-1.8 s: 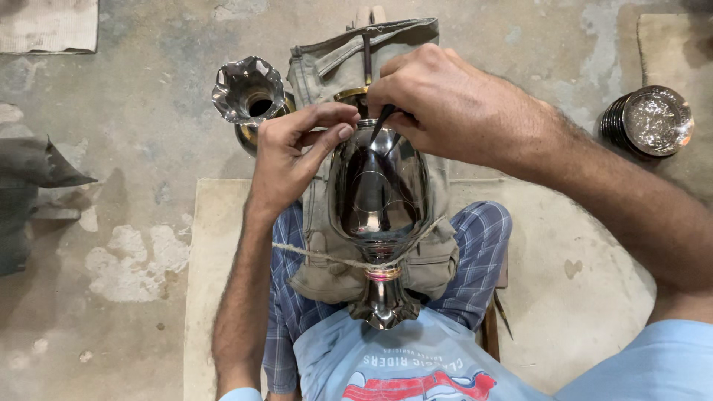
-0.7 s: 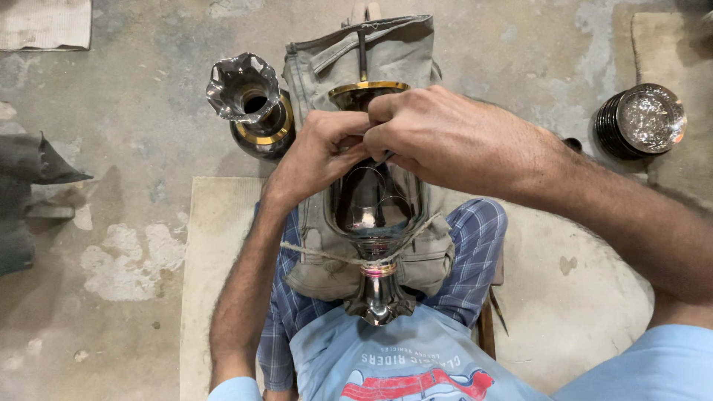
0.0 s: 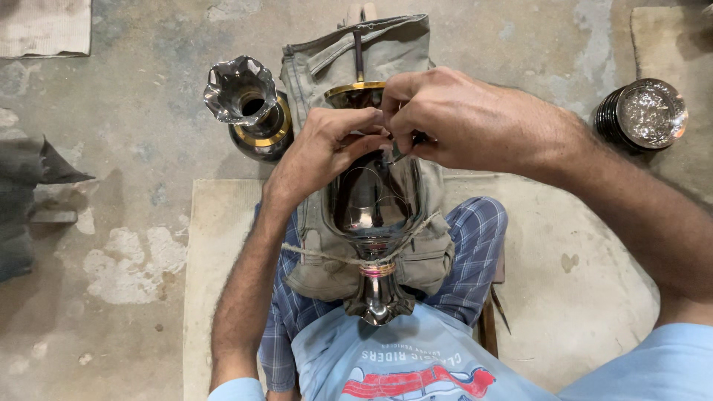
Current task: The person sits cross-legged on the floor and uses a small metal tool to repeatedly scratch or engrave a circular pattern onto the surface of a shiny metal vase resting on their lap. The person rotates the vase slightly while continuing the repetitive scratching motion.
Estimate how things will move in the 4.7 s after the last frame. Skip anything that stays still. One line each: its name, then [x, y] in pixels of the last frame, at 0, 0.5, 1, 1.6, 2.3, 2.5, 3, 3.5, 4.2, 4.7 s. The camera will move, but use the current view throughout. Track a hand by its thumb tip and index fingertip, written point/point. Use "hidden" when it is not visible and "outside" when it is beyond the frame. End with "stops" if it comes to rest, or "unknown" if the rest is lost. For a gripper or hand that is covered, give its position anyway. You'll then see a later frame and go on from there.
black metal divider tool: [401, 148] [401, 141] [402, 139] [393, 143] [389, 137] [387, 138] [393, 141] [400, 144] hidden hidden
left hand: [388, 144]/[393, 122] [390, 139]/[392, 119] [390, 139]/[395, 114] [383, 142]/[391, 125] [383, 143]/[387, 131] [383, 142]/[387, 130] [378, 149]/[385, 135] [384, 146]/[388, 124] [337, 128]/[333, 102] [377, 145]/[376, 125]
right hand: [408, 154]/[406, 148] [409, 147]/[397, 137] [409, 148]/[398, 132] [386, 167]/[370, 148] [382, 165]/[374, 140] [379, 167]/[370, 141] [378, 169]/[370, 150] [409, 152]/[403, 145] [389, 122]/[397, 121] [383, 127]/[385, 116]

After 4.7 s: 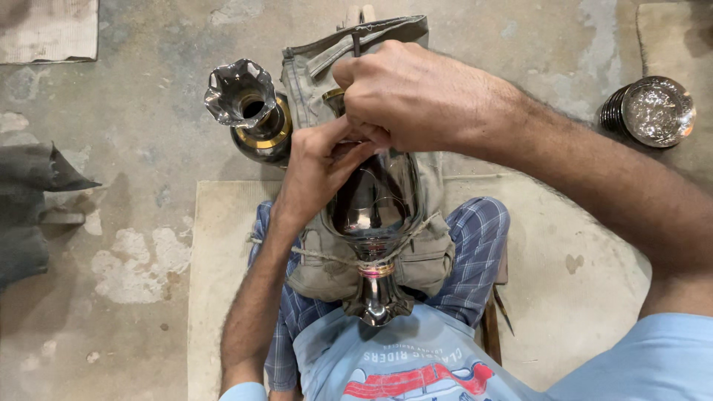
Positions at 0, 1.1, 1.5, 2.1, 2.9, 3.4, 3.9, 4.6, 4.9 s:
shiny dark metal vase: [370, 194] [375, 195] [377, 196] [381, 195] [387, 195] [380, 196] [372, 190] stops
black metal divider tool: hidden [405, 145] [408, 131] hidden hidden [397, 128] [466, 103] [445, 155] [459, 129]
left hand: [377, 146]/[376, 126] [380, 157]/[386, 136] [386, 156]/[388, 134] [377, 156]/[373, 141] [375, 155]/[375, 137] [364, 148]/[363, 96] [304, 153]/[308, 136] [309, 154]/[319, 134] [313, 148]/[320, 130]
right hand: [383, 128]/[385, 117] [411, 161]/[404, 134] [426, 137]/[400, 110] [368, 125]/[373, 118] [374, 146]/[371, 137] [395, 106]/[405, 99] [455, 85]/[440, 81] [447, 140]/[423, 121] [459, 120]/[438, 111]

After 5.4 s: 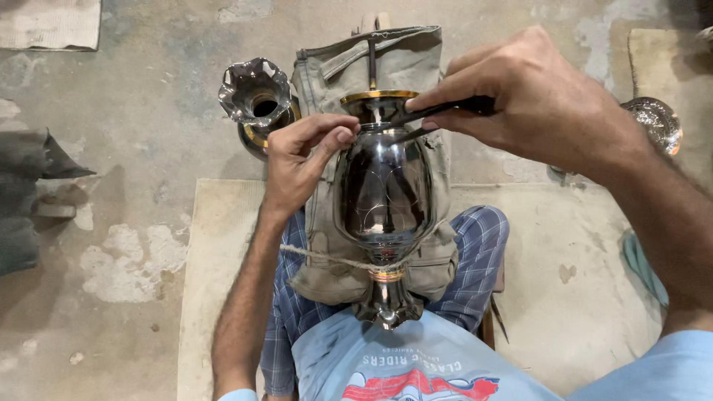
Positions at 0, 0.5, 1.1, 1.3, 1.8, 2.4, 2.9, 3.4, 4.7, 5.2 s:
black metal divider tool: [440, 114] [388, 121] [389, 119] [389, 117] [388, 117] [378, 122] [379, 156] hidden [399, 107] [405, 121]
left hand: [345, 133]/[351, 118] [378, 150]/[385, 122] [377, 147]/[385, 125] [375, 146]/[384, 124] [374, 145]/[383, 125] [341, 126]/[343, 104] [348, 131]/[350, 118] [371, 146]/[373, 129] [385, 136]/[389, 113] [382, 143]/[382, 126]
right hand: [435, 126]/[421, 104] [392, 130]/[374, 120] [391, 123]/[377, 115] [390, 125]/[376, 115] [391, 121]/[377, 113] [382, 125]/[371, 120] [378, 133]/[367, 138] [395, 144]/[389, 148] [410, 121]/[404, 110] [308, 105]/[306, 60]

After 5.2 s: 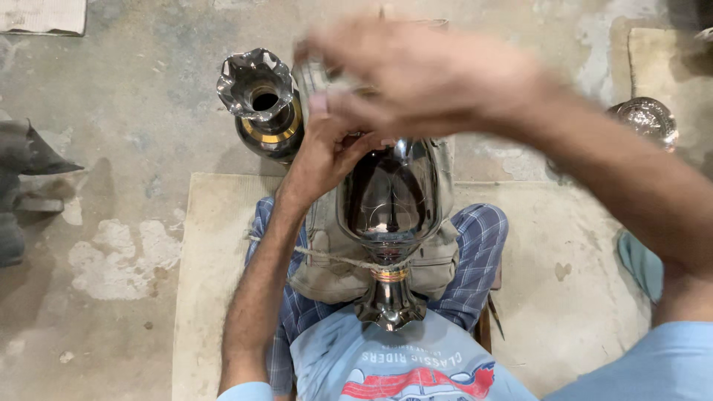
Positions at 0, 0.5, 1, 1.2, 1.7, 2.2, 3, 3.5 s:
shiny dark metal vase: [389, 197] [390, 198] [389, 202] [389, 201] [392, 200] [394, 201] [391, 199] [376, 185]
black metal divider tool: [407, 117] [412, 131] [391, 113] [372, 130] hidden hidden [386, 118] hidden
left hand: [383, 139]/[384, 121] [392, 151]/[398, 132] [386, 152]/[384, 134] [384, 155]/[375, 142] [367, 164]/[368, 147] [368, 165]/[365, 144] [363, 135]/[373, 116] [319, 150]/[321, 129]
right hand: [312, 101]/[310, 52] [413, 157]/[413, 131] [410, 114]/[391, 108] [349, 99]/[358, 95] [378, 151]/[376, 148] [354, 158]/[359, 153] [376, 106]/[381, 104] [419, 97]/[421, 106]

